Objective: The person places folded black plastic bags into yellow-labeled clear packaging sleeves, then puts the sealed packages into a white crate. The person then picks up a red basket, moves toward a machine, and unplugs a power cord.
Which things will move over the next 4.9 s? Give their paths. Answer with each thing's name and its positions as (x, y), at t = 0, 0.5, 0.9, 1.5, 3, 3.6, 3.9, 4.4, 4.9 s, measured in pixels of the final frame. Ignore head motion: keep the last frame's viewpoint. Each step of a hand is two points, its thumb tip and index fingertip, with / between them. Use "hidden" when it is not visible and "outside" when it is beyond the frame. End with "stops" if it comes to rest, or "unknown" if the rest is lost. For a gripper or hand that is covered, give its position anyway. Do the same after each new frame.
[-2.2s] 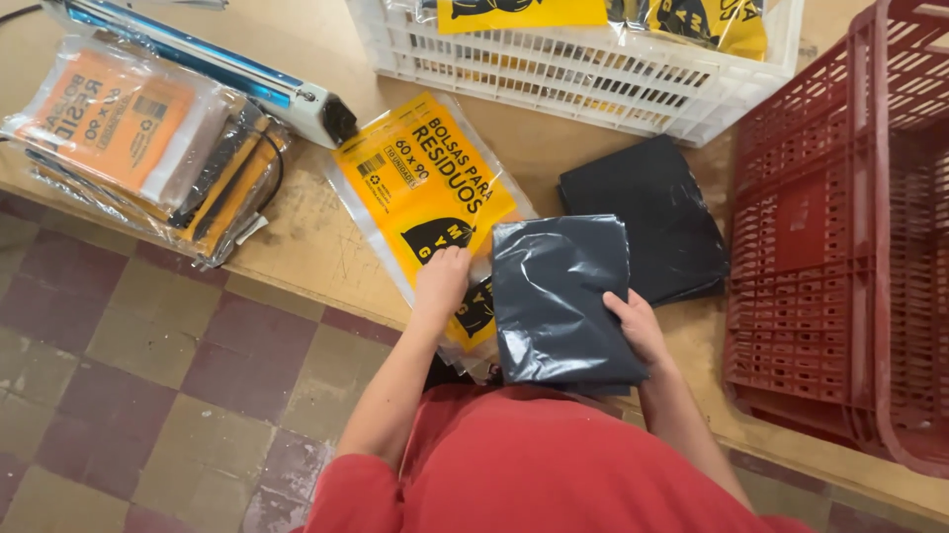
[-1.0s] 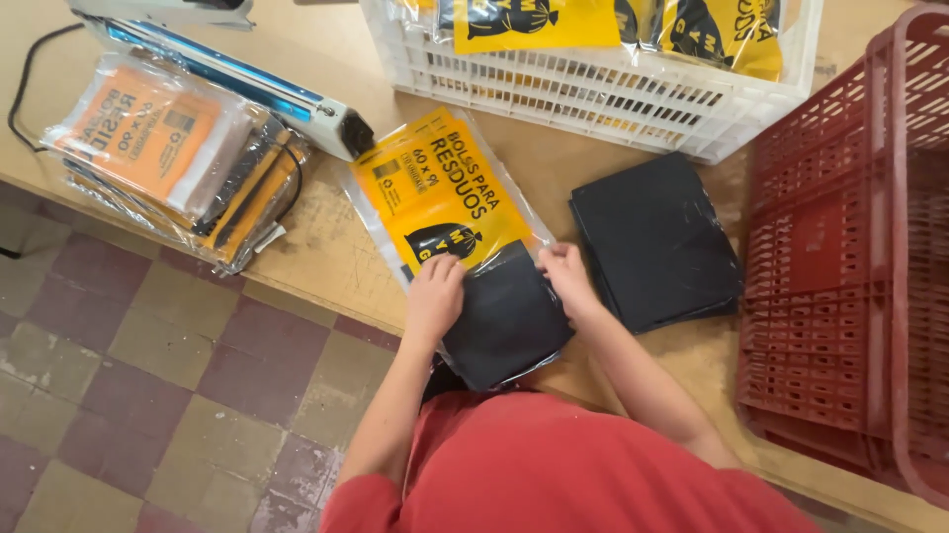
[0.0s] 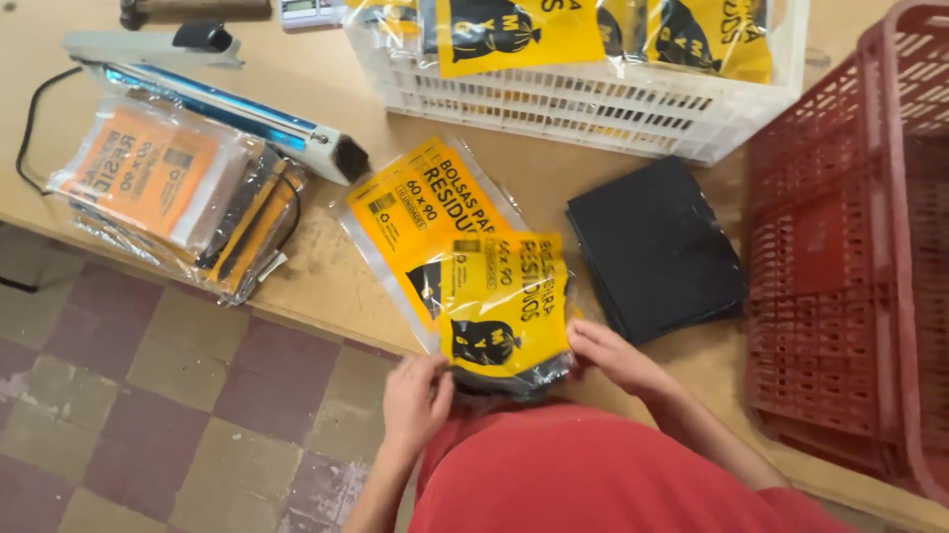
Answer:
folded black plastic bags: (512, 378) (521, 286) hidden hidden hidden hidden hidden hidden hidden
folded black plastic bags: (655, 249) (655, 249) (655, 249) (657, 246) (605, 313) (581, 337) (575, 353) (520, 363) (495, 349)
yellow-labeled clear sleeve: (504, 303) (550, 265) outside (577, 80) stops
yellow-labeled clear sleeve: (423, 215) (423, 215) (423, 215) (423, 215) (440, 231) (434, 229) (442, 224) (445, 225) (449, 234)
left hand: (446, 376)/(448, 363) (453, 264)/(478, 233) (606, 26)/(605, 21) (558, 289)/(555, 285) (469, 301)/(464, 294) (476, 282)/(474, 286) (479, 282)/(474, 286) (506, 309)/(488, 275) (429, 314)/(423, 294)
right hand: (566, 336)/(575, 357) (601, 296)/(601, 289) (604, 305)/(613, 281) (615, 294)/(613, 274) (632, 317)/(635, 313) (624, 350)/(625, 344) (616, 363)/(616, 355) (547, 360)/(543, 345) (520, 256)/(527, 257)

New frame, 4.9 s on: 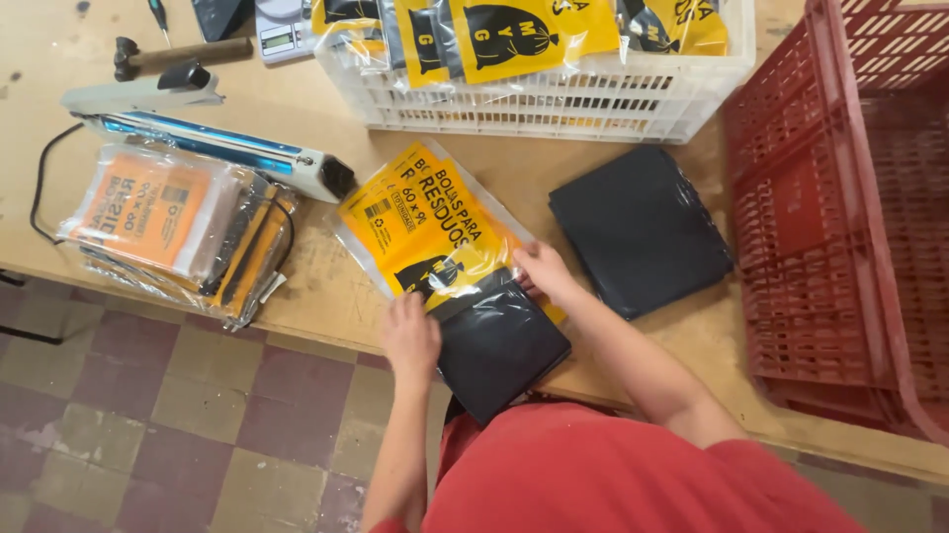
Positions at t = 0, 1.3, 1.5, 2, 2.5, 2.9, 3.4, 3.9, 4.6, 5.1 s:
folded black plastic bags: (641, 231) (641, 231) (641, 231) (641, 231) (641, 231) (641, 231) (648, 217) (581, 303) (555, 269) (599, 316)
yellow-labeled clear sleeve: (442, 237) (498, 111) outside outside outside (518, 16) stops
yellow-labeled clear sleeve: hidden (460, 246) (460, 246) (460, 246) (460, 246) (460, 246) (460, 246) (460, 246) (460, 246) (435, 243)
left hand: (428, 315)/(420, 296) (419, 115)/(440, 82) outside (484, 20)/outside outside (472, 73)/(468, 48) (530, 304)/(532, 300) (532, 276)/(527, 265) (574, 350)/(581, 353) (494, 327)/(479, 308)
right hand: (512, 249)/(519, 251) (614, 279)/(608, 280) (619, 259)/(617, 256) (583, 8)/outside outside (612, 130)/(613, 138) (598, 266)/(598, 255) (565, 361)/(555, 335) (664, 254)/(596, 258) (618, 310)/(630, 309)

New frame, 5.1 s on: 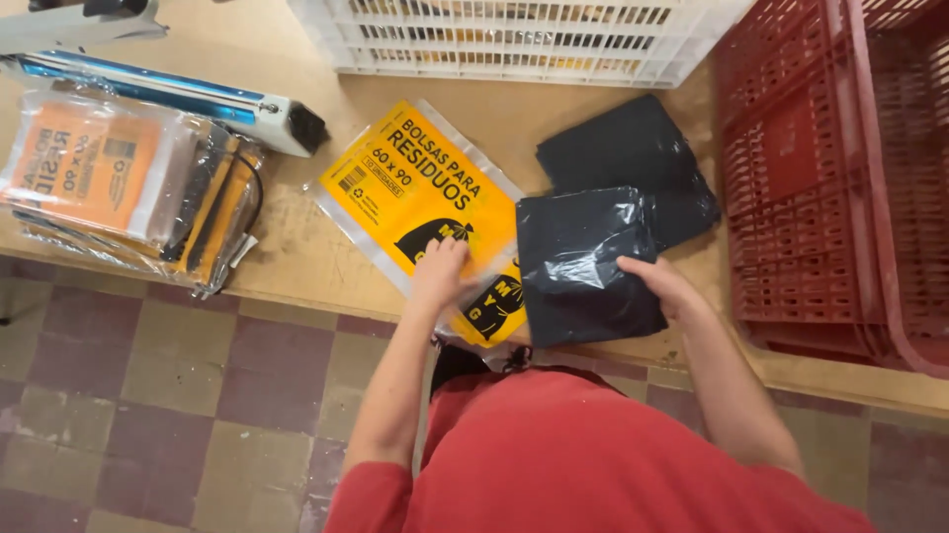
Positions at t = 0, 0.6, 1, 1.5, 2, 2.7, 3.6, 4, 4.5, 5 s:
folded black plastic bags: (589, 266) (573, 291) (533, 278) (564, 285) (539, 292) (482, 284) (461, 273) (491, 302) hidden hidden
yellow-labeled clear sleeve: (415, 195) (411, 186) (405, 180) (409, 187) (410, 179) (387, 182) (378, 183) (431, 232) (472, 231) outside
left hand: (480, 284)/(464, 264) (461, 242)/(456, 244) (446, 256)/(441, 233) (451, 250)/(447, 256) (456, 229)/(450, 242) (424, 236)/(421, 228) (385, 283)/(356, 268) (422, 333)/(424, 321) (467, 316)/(418, 240) outside
right hand: (607, 260)/(618, 259) (608, 289)/(608, 287) (565, 272)/(566, 266) (601, 276)/(604, 267) (569, 285)/(567, 277) (492, 254)/(485, 222) (467, 179)/(473, 189) (521, 235)/(535, 242) (485, 241)/(492, 257) (561, 215)/(549, 229)

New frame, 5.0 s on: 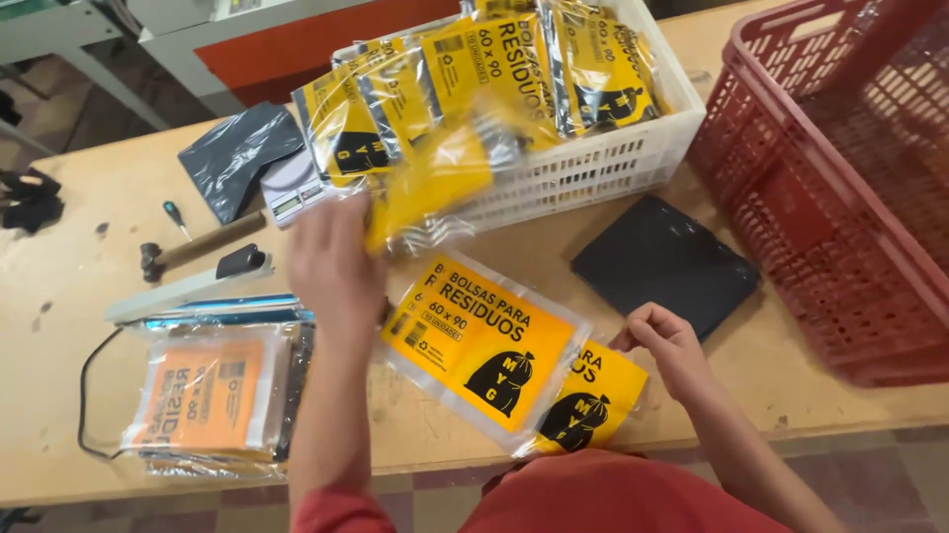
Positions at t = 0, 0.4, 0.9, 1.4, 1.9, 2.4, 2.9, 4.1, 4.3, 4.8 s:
folded black plastic bags: (664, 266) (664, 266) (674, 258) (681, 322) (664, 337) (631, 389) (638, 386) (566, 410) (569, 394) (584, 421)
yellow-labeled clear sleeve: (442, 175) (418, 123) stops
yellow-labeled clear sleeve: (486, 338) (486, 338) (486, 338) (486, 338) (482, 331) (481, 326) (476, 327) (460, 325) (463, 322) (501, 358)
left hand: (364, 219)/(368, 203) (456, 199)/(455, 195) (571, 310)/(566, 310) (629, 297)/(620, 287) (546, 393)/(533, 376) (526, 367)/(531, 375) (525, 369)/(532, 370) (531, 333)/(532, 329) (518, 369)/(514, 355) (522, 467)/(514, 444)
right hand: (630, 322)/(624, 337) (638, 337)/(640, 315) (648, 328)/(646, 323) (679, 335)/(680, 294) (688, 314)/(678, 307) (662, 364)/(661, 363) (676, 361)/(676, 358) (554, 367)/(554, 358) (546, 327)/(550, 318) (586, 349)/(598, 354)

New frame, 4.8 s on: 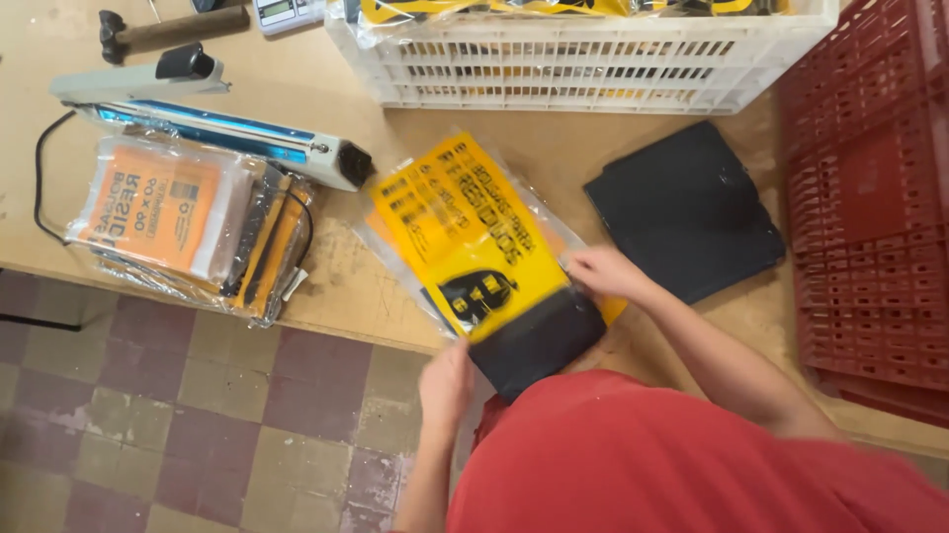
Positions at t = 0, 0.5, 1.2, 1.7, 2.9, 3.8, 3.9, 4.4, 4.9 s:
folded black plastic bags: (687, 212) (687, 212) (687, 212) (687, 212) (746, 201) (682, 280) (678, 280) (612, 296) (571, 306)
yellow-labeled clear sleeve: (477, 252) (537, 276) outside outside stops
yellow-labeled clear sleeve: hidden (527, 211) (527, 211) (527, 211) (527, 211) (471, 217) (466, 214) (463, 210) (465, 205)
left hand: (465, 361)/(464, 339) (551, 348)/(500, 289) outside (713, 85)/(708, 79) (686, 198)/(684, 191) (519, 277)/(502, 266) (513, 264)/(501, 262) (510, 254)/(504, 254) (537, 263)/(514, 237)
right hand: (567, 269)/(578, 277) (584, 282)/(593, 308) (698, 235)/(727, 209) (703, 231)/(747, 194) (759, 214)/(749, 182) (733, 272)/(729, 263) (728, 274)/(727, 266) (658, 285)/(655, 282) (601, 285)/(597, 281)

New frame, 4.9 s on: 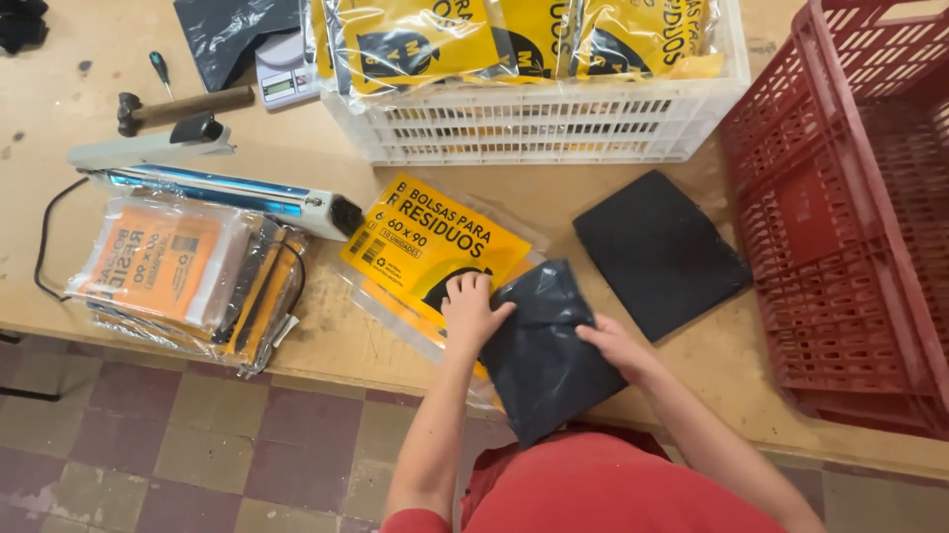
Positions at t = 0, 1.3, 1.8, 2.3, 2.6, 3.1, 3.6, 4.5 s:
folded black plastic bags: (549, 349) (559, 381) hidden hidden hidden hidden hidden hidden
folded black plastic bags: (660, 253) (660, 253) (660, 253) (660, 253) (660, 253) (652, 242) (654, 239) (550, 331)
yellow-labeled clear sleeve: (442, 255) (537, 306) (615, 310) outside outside outside outside hidden
yellow-labeled clear sleeve: hidden (535, 220) (535, 220) (535, 220) (535, 220) (541, 286) (485, 280) (461, 263)
left hand: (512, 307)/(489, 284) (484, 390)/(487, 385) (528, 310)/(536, 296) outside (583, 124)/(576, 85) (506, 257)/(484, 225) (443, 251)/(415, 234) (497, 347)/(482, 347)
right hand: (575, 327)/(571, 324) (615, 346)/(626, 361) (672, 323)/(668, 359) (672, 276)/(675, 271) (683, 284)/(712, 258) (674, 265)/(703, 251) (669, 251)/(675, 232) (556, 356)/(548, 332)

